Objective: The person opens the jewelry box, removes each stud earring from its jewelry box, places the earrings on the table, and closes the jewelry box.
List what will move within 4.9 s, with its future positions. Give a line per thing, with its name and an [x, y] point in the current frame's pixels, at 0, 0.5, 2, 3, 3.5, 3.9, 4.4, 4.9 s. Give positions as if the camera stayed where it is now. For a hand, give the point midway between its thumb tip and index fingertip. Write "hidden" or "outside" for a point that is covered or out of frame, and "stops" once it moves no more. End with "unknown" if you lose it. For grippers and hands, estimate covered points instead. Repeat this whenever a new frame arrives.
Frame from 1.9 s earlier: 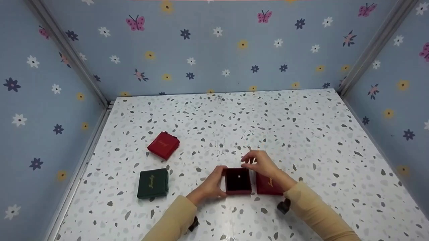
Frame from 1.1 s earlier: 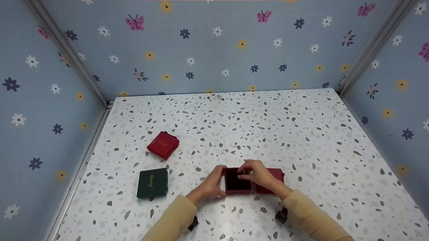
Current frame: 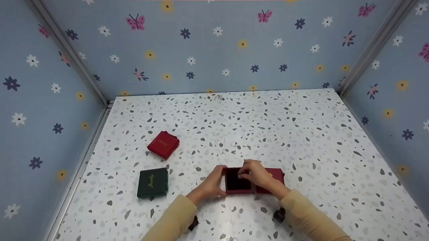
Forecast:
small stud earring: [239, 176] [239, 175] [240, 161] [246, 152] [247, 153] [247, 153] hidden hidden
right hand: [233, 172] [234, 172] [235, 158] [241, 148] [243, 148] [244, 148] [245, 147] [248, 145]

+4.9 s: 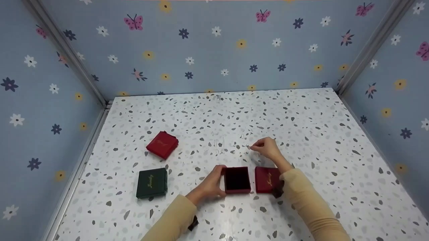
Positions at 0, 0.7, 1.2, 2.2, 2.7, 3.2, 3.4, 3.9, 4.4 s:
red jewelry box lid with gold lettering: [268, 180] [268, 180] [268, 180] [268, 180] [268, 180] [267, 180] [264, 180] [256, 180] [245, 178]
right hand: [247, 145] [248, 151] [251, 163] [253, 175] [253, 177] [252, 177] [251, 177] [242, 177] [231, 175]

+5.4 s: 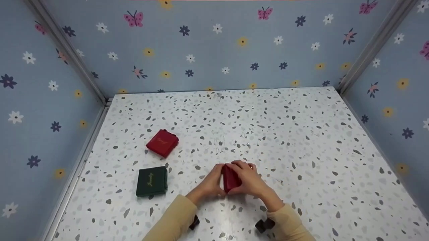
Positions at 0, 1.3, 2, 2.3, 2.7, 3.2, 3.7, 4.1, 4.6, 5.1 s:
red jewelry box lid with gold lettering: [236, 178] [236, 180] [237, 179] [237, 178] [239, 179] [242, 176] [251, 167] [254, 163] [244, 165] [239, 165]
red jewelry box base with black lining: hidden hidden hidden hidden hidden [241, 183] [251, 174] [254, 170] [244, 171] [239, 171]
left hand: [222, 176] [222, 176] [221, 176] [220, 176] [219, 174] [217, 170] [210, 166] [206, 163] [216, 163] [229, 162]
right hand: [223, 174] [222, 176] [229, 176] [234, 176] [236, 176] [240, 174] [250, 164] [251, 161] [242, 162] [235, 162]

